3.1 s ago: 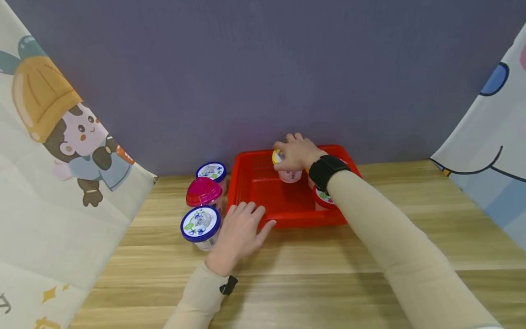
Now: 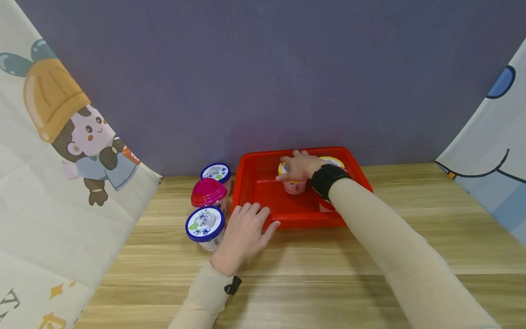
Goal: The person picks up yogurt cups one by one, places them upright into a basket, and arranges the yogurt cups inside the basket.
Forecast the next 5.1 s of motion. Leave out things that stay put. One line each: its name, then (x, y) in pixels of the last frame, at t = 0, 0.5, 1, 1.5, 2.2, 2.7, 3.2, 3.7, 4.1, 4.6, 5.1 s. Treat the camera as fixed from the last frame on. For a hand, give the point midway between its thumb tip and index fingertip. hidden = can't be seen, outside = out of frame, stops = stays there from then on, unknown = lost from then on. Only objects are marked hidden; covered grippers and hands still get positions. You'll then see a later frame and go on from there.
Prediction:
right hand: (281, 169) (281, 163) (285, 158) (292, 163) (310, 172) (320, 184) (326, 196) (330, 208) (333, 214) (340, 218) (339, 219)

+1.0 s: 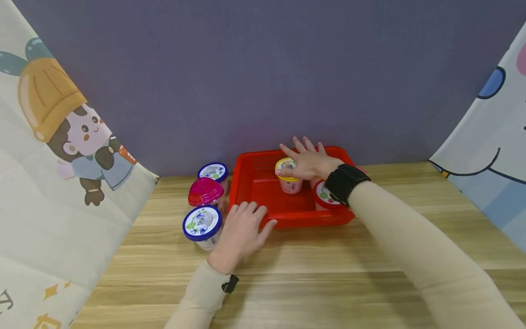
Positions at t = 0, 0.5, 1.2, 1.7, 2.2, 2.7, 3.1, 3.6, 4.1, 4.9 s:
left hand: (273, 220) (272, 220) (272, 219) (272, 219) (272, 219) (272, 219) (271, 220) (272, 219) (271, 219) (267, 211)
right hand: (282, 158) (289, 162) (307, 171) (316, 183) (323, 194) (326, 206) (329, 212) (336, 216) stops

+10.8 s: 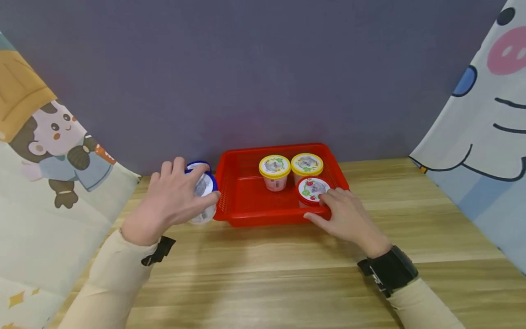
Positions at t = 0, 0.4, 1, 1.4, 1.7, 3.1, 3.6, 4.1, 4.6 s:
blue-lidded yogurt cup: (198, 198) (210, 184) (233, 170) (246, 172) (252, 178) (272, 193) (278, 194) stops
left hand: (213, 180) (226, 169) (250, 155) (265, 161) (270, 165) (290, 181) (296, 186) stops

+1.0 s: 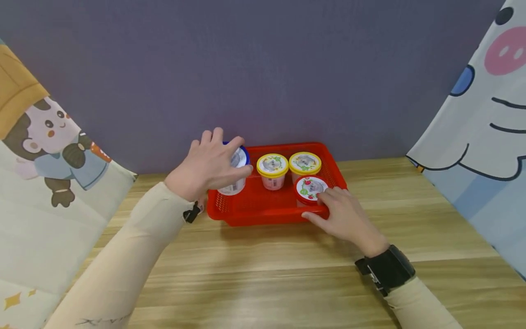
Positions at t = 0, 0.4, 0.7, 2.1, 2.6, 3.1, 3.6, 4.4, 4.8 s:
blue-lidded yogurt cup: (230, 169) (244, 171) (249, 177) (270, 192) (276, 193) stops
left hand: (248, 154) (263, 160) (268, 164) (288, 180) (294, 185) (295, 188) (296, 188) (274, 164) (265, 158)

